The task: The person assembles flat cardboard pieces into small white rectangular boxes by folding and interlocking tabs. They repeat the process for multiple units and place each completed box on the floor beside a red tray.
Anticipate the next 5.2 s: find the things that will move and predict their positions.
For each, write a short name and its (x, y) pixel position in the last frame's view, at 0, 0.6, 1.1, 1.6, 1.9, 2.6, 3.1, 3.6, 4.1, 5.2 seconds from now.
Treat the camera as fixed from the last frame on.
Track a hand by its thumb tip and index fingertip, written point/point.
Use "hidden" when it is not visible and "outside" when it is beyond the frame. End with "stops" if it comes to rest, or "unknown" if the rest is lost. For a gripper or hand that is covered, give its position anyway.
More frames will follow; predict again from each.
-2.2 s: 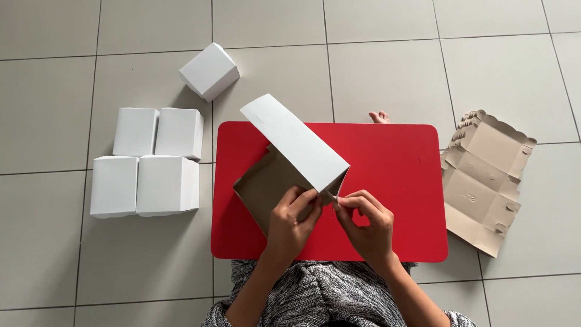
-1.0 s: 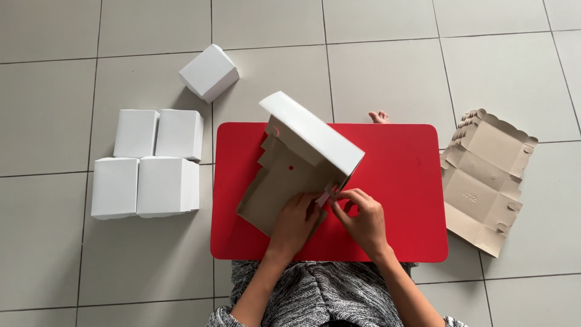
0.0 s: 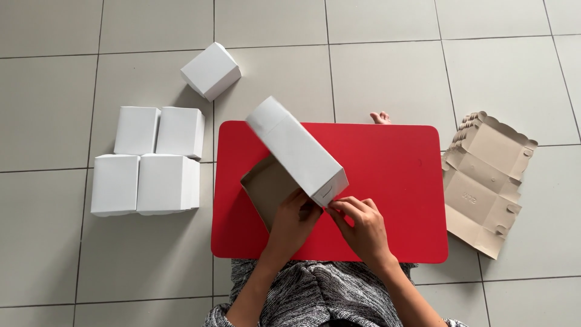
white cardboard box: (292, 166) (295, 164) (294, 163) (296, 163) (302, 162) (297, 162) (300, 164) (305, 161) (302, 161) (328, 168)
left hand: (324, 203)/(323, 198) (315, 203)/(322, 198) (320, 203)/(323, 198) (320, 203)/(323, 197) (329, 207)/(328, 199) (322, 204)/(324, 196) (327, 204)/(329, 195) (331, 202)/(332, 191) (320, 189)/(329, 183) (355, 215)/(347, 217)
right hand: (330, 209)/(331, 209) (331, 211)/(333, 211) (333, 209)/(335, 209) (333, 208)/(335, 212) (335, 207)/(337, 209) (332, 209)/(335, 210) (331, 209)/(334, 209) (331, 210)/(340, 211) (393, 198)/(370, 173) (399, 181)/(404, 161)

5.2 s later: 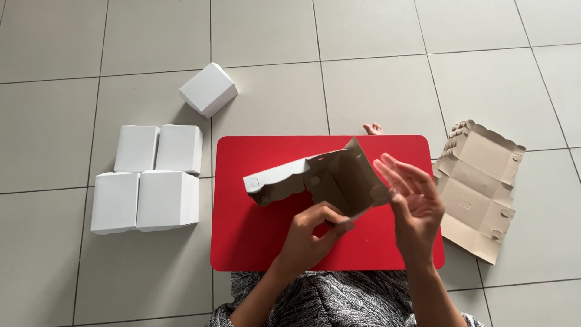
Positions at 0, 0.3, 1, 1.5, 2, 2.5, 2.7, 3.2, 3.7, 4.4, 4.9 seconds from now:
left hand: (350, 224)/(342, 226) (340, 197)/(338, 202) (316, 167)/(322, 170) (329, 186)/(328, 181) (327, 181)/(332, 178) (326, 185)/(333, 181) (323, 188)/(329, 183) (334, 198)/(337, 194) (345, 201)/(348, 196) (335, 199)/(339, 201) (339, 194)/(341, 194)
right hand: (390, 189)/(394, 170) (365, 192)/(384, 163) (369, 178)/(365, 157) (328, 204)/(339, 174) (336, 185)/(337, 178) (335, 185)/(335, 181) (330, 186)/(329, 179) (333, 187)/(327, 179) (338, 184)/(338, 166) (338, 198)/(345, 172) (357, 195)/(360, 197)

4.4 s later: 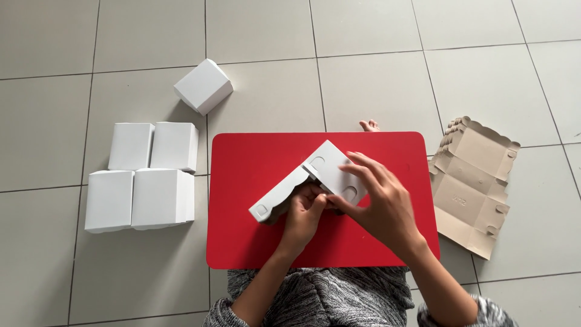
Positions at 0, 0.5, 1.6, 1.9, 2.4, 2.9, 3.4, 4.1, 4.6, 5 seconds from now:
white cardboard box: (315, 177) (317, 175) (315, 172) (314, 171) (311, 172) (309, 172) (308, 170) (333, 179) (336, 207) (323, 198)
left hand: (330, 196)/(334, 199) (334, 191)/(336, 192) (334, 192)/(332, 186) (341, 196)/(329, 183) (340, 196)/(329, 183) (332, 194)/(330, 180) (331, 192)/(329, 177) (259, 204)/(259, 174) (315, 192)/(324, 188) (311, 178)/(307, 156)
right hand: (333, 196)/(340, 169) (352, 192)/(355, 194) (340, 196)/(343, 197) (340, 195)/(342, 195) (343, 192)/(343, 193) (342, 186)/(343, 189) (336, 192)/(334, 185) (392, 160)/(386, 151) (352, 173)/(358, 152) (334, 264)/(324, 205)

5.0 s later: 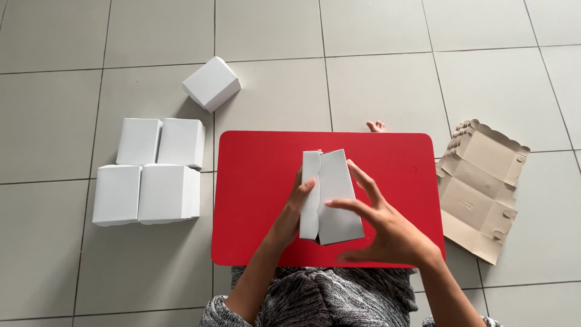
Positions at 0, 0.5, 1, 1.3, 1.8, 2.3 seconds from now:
white cardboard box: (330, 196) (334, 195) (324, 190) (318, 190) (277, 153) (146, 105)
left hand: (319, 176)/(314, 154) (327, 188)/(306, 153) (346, 224)/(343, 177) (298, 205)/(279, 178) (265, 176)/(237, 156) (132, 138)/(111, 127)
right hand: (339, 263)/(331, 203) (334, 247)/(341, 187) (360, 193)/(369, 172) (352, 193)/(356, 170) (312, 136)/(311, 141) (173, 87)/(169, 76)

